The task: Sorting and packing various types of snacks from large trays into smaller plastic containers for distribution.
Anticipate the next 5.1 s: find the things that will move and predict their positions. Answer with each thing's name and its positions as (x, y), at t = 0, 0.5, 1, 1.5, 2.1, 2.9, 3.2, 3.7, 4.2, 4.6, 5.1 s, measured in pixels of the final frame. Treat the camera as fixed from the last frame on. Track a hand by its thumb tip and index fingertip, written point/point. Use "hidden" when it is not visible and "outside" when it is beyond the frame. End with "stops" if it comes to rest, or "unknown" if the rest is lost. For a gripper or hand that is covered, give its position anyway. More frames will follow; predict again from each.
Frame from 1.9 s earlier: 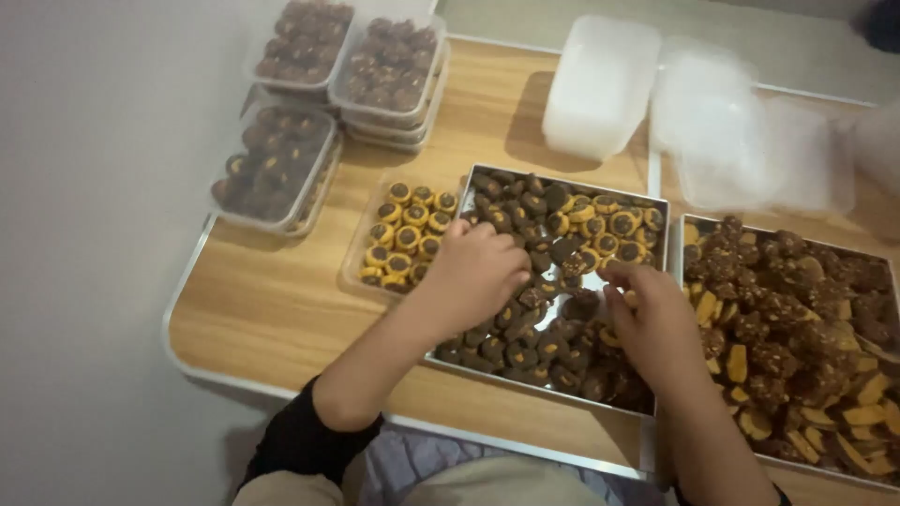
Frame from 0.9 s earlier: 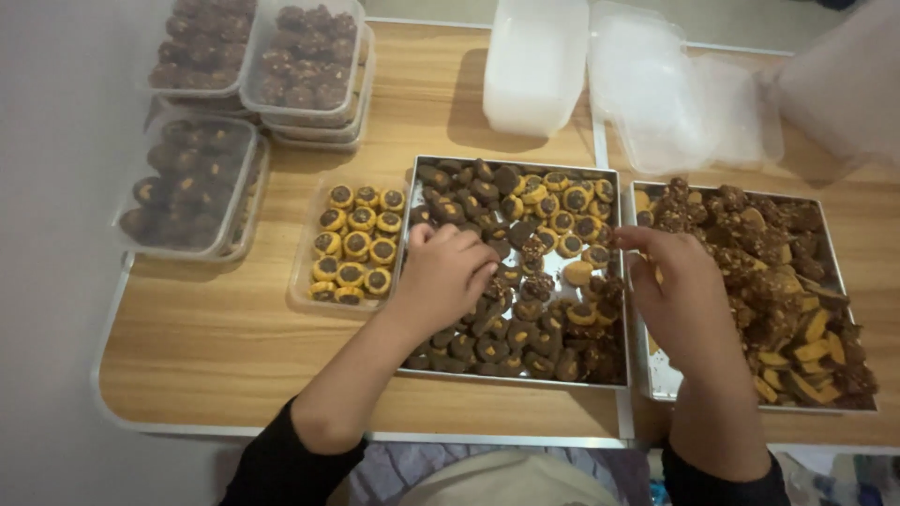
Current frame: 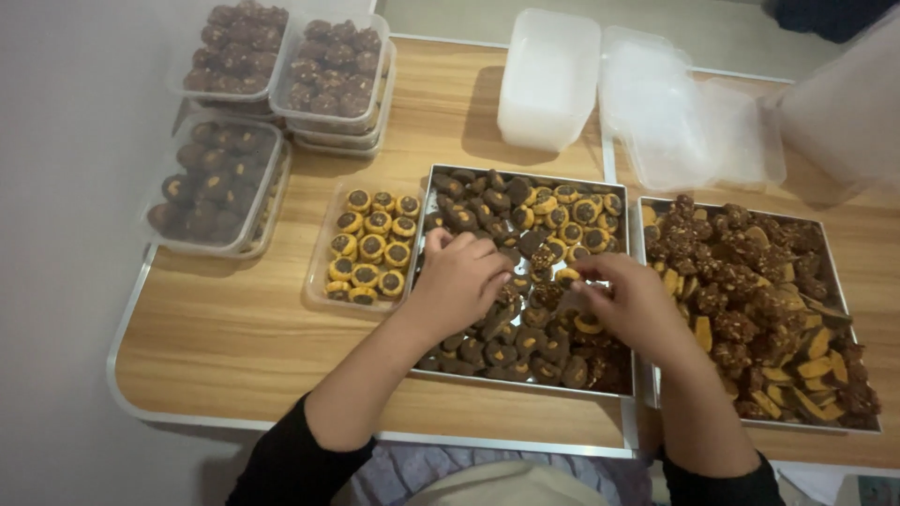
yellow cookie with chocolate center: (568, 277) (547, 299) (553, 292) (578, 290) (574, 284) (574, 284) hidden hidden hidden hidden hidden
yellow cookie with chocolate center: (586, 322) (586, 322) (586, 322) (586, 322) (586, 324) (571, 308) (551, 305) (528, 288) (387, 284) stops
left hand: (506, 276)/(506, 269) (545, 314)/(538, 289) (532, 302)/(529, 279) (524, 289)/(523, 273) (521, 287)/(525, 280) (525, 293)/(522, 281) (538, 305)/(530, 287) (531, 304)/(523, 283) (384, 292)/(383, 278) (390, 304)/(392, 295) (387, 304)/(387, 299)
right hand: (575, 292)/(572, 272) (557, 318)/(555, 293) (556, 308)/(559, 288) (587, 297)/(588, 281) (587, 342)/(582, 322) (578, 332)/(573, 294) (556, 328)/(553, 284) (558, 322)/(559, 286) (564, 311)/(559, 273) stops

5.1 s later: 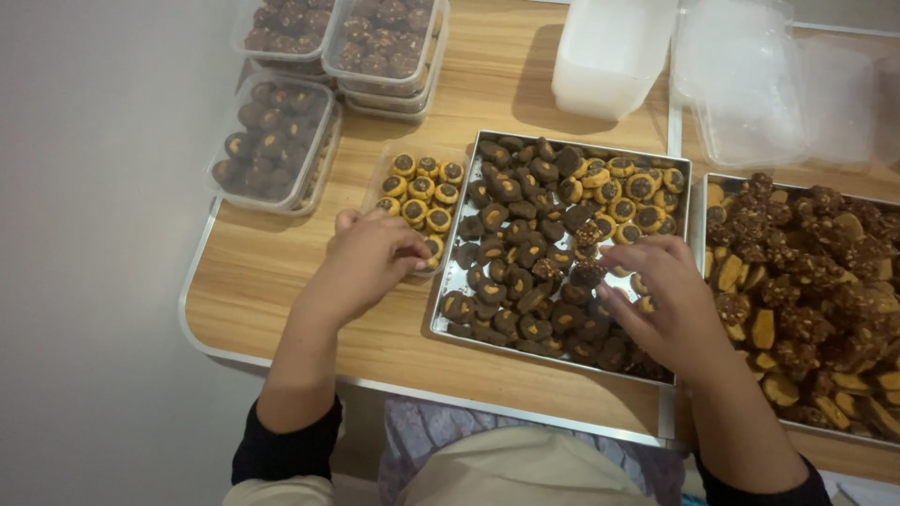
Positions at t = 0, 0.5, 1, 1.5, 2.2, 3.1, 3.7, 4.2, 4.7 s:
left hand: (424, 267)/(424, 262) (421, 268)/(421, 266) (434, 263)/(421, 267) (429, 247)/(413, 267) (420, 237)/(405, 256) (417, 178)/(412, 202) (408, 178)/(408, 201) (397, 163)/(397, 177) (399, 162)/(397, 190)
right hand: (601, 290)/(602, 252) (600, 288)/(601, 253) (603, 290)/(605, 257) (603, 288)/(605, 257) (603, 288)/(604, 254) (601, 291)/(599, 262) (600, 290)/(598, 266) stops

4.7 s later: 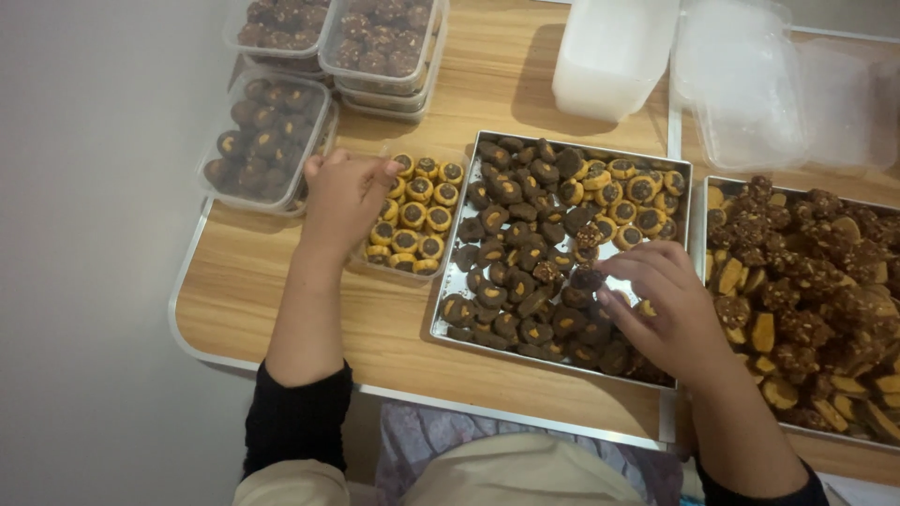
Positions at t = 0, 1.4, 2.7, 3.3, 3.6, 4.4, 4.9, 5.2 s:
left hand: (396, 164)/(393, 191) (398, 162)/(404, 147) (397, 162)/(407, 154) (400, 162)/(407, 150) (400, 163)/(408, 151) (404, 167)/(404, 133) stops

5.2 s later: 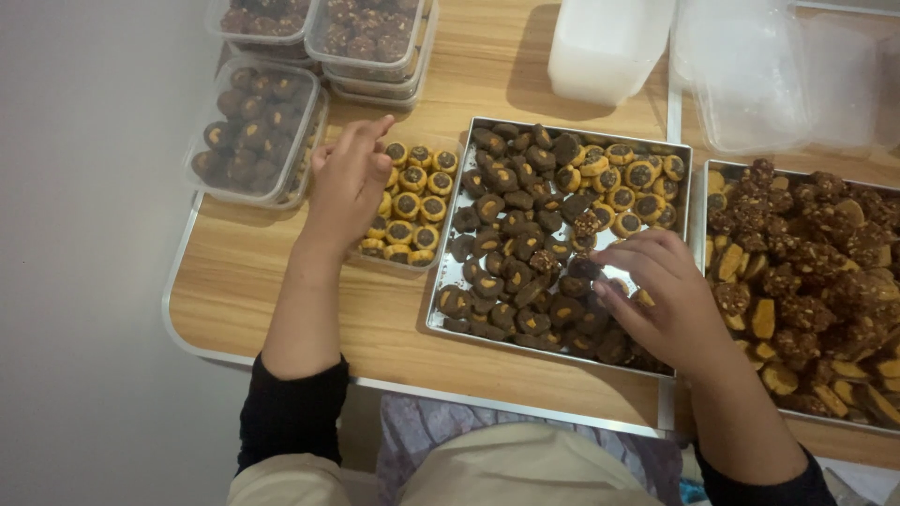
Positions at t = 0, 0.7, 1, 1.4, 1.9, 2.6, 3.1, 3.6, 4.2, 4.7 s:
left hand: (389, 157)/(394, 120) (390, 156)/(393, 120) (390, 157)/(393, 120) (389, 158)/(395, 122) (388, 156)/(396, 123) (386, 154)/(400, 129) (382, 149)/(391, 129) (377, 158)/(362, 137) (372, 164)/(369, 149) (369, 159)/(360, 137)
right hand: (593, 286)/(588, 261) (594, 284)/(589, 262) (591, 286)/(588, 260) (594, 287)/(589, 262) (593, 287)/(589, 259) (600, 277)/(599, 247) (591, 286)/(585, 250) (599, 283)/(587, 252) (593, 287)/(587, 252) (635, 256)/(643, 229)

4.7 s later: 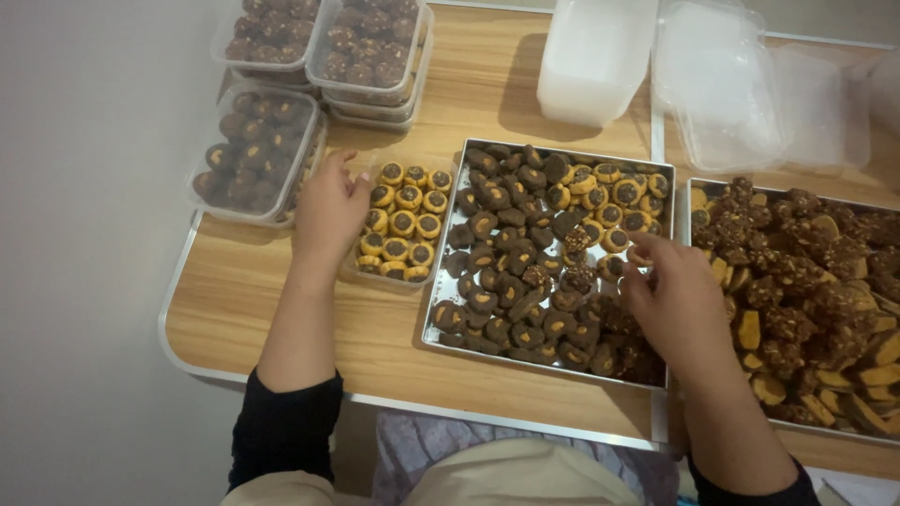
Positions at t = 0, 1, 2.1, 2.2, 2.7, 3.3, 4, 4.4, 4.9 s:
dark nutty chocolate cluster: (578, 278) (578, 278) (578, 278) (578, 278) (578, 278) (569, 288) (564, 291) (559, 297) (553, 288)
left hand: (364, 179)/(356, 158) (371, 177)/(364, 163) (367, 177)/(371, 176) (366, 177)/(368, 174) (363, 170)/(366, 164) stops
right hand: (623, 270)/(629, 245) (611, 286)/(614, 260) (608, 291)/(602, 266) (610, 290)/(600, 266) (602, 289)/(596, 263) (572, 306)/(566, 280) (564, 313)/(572, 297) (556, 319)/(547, 291) (546, 307)/(542, 288)

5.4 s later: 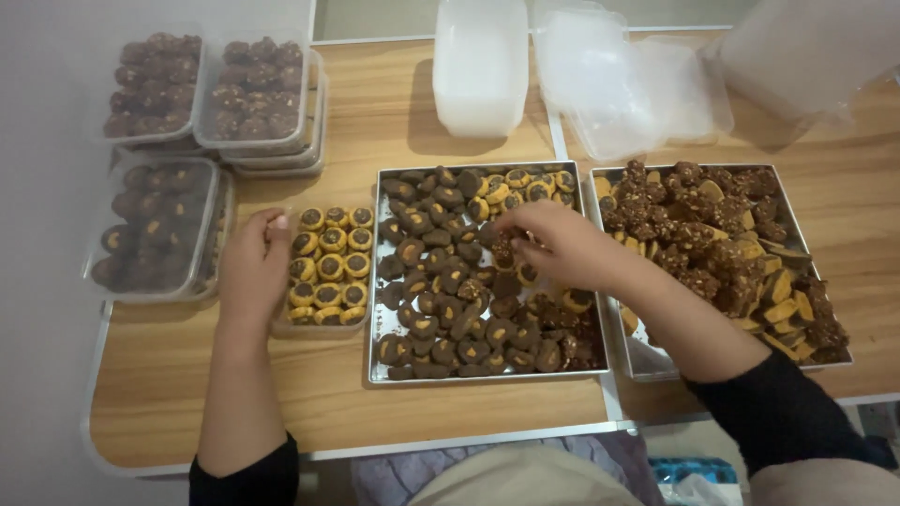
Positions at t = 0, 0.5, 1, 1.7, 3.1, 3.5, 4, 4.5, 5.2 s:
nut-sprinkled chocolate cookie: (502, 247) (499, 247) (517, 258) (625, 215) hidden hidden hidden hidden hidden
nutty chocolate cluster: (558, 316) (558, 316) (558, 316) (558, 316) (555, 317) (550, 309) (614, 257) (749, 196) (746, 215)
right hand: (513, 241)/(495, 230) (502, 266)/(497, 238) (518, 272)/(510, 250) (620, 227)/(613, 200) (577, 330)/(531, 309) (564, 325)/(535, 303) (603, 275)/(586, 249) (751, 203)/(739, 184) (730, 224)/(736, 202)

